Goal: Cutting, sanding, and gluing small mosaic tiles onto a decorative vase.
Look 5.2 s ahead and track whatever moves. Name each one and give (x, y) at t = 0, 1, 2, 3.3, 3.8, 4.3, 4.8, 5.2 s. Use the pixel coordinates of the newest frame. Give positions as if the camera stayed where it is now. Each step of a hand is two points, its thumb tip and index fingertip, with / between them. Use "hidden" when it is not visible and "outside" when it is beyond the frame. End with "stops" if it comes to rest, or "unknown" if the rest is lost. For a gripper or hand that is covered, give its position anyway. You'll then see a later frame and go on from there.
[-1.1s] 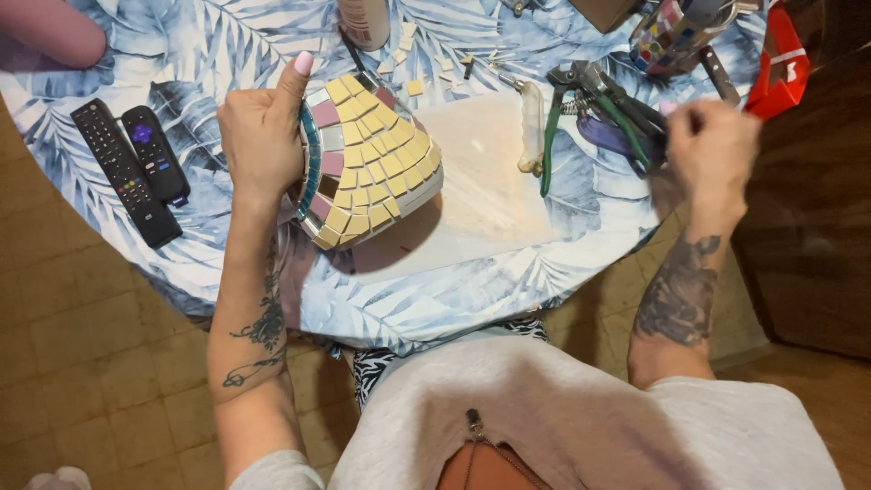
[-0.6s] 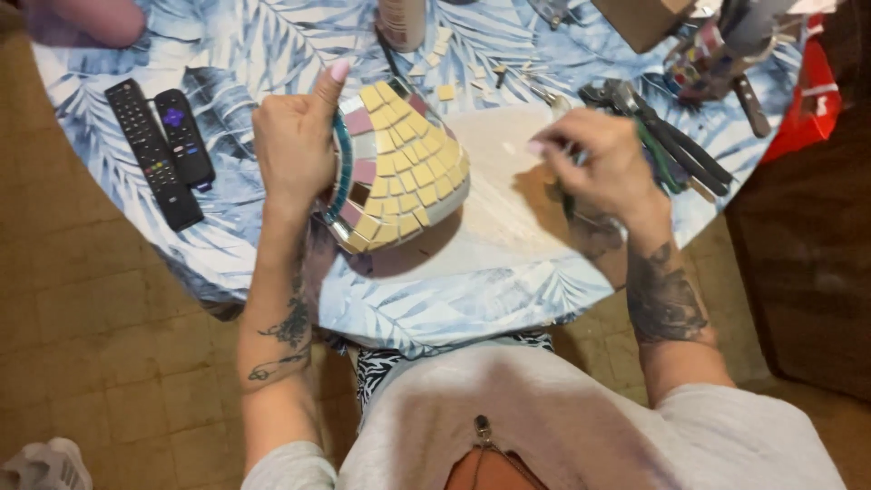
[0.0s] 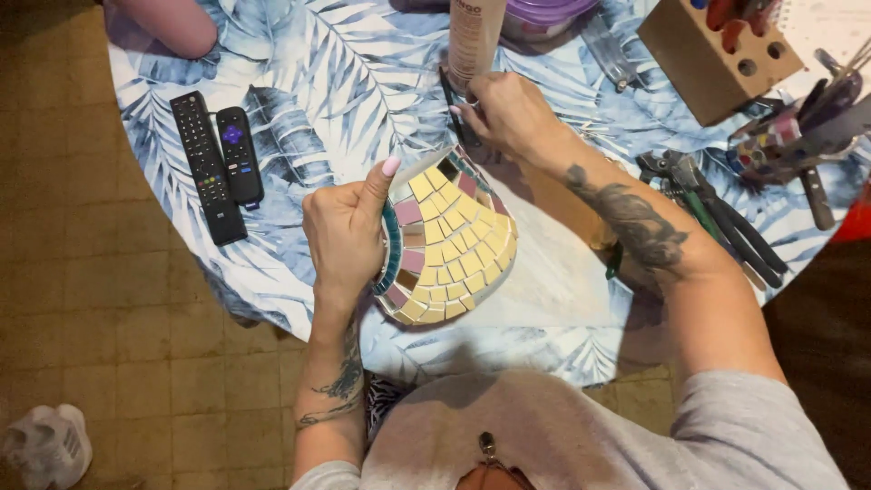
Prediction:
mosaic-tiled vase: (444, 238) (432, 243) (438, 239) (420, 247) (421, 245) (425, 244) stops
black marker pen: (453, 109) (630, 385) (536, 354) (490, 349) (499, 340) (518, 354) stops
left hand: (388, 163)/(350, 230) (381, 161)/(353, 232) (458, 275)/(387, 176) (441, 253)/(381, 182) (441, 250)/(384, 182) stops
right hand: (457, 108)/(483, 105) (658, 362)/(616, 345) (470, 322)/(513, 313) (464, 312)/(469, 306) (467, 301)/(469, 306) (490, 317)/(493, 320) (482, 301)/(487, 308) (467, 306)/(492, 301)

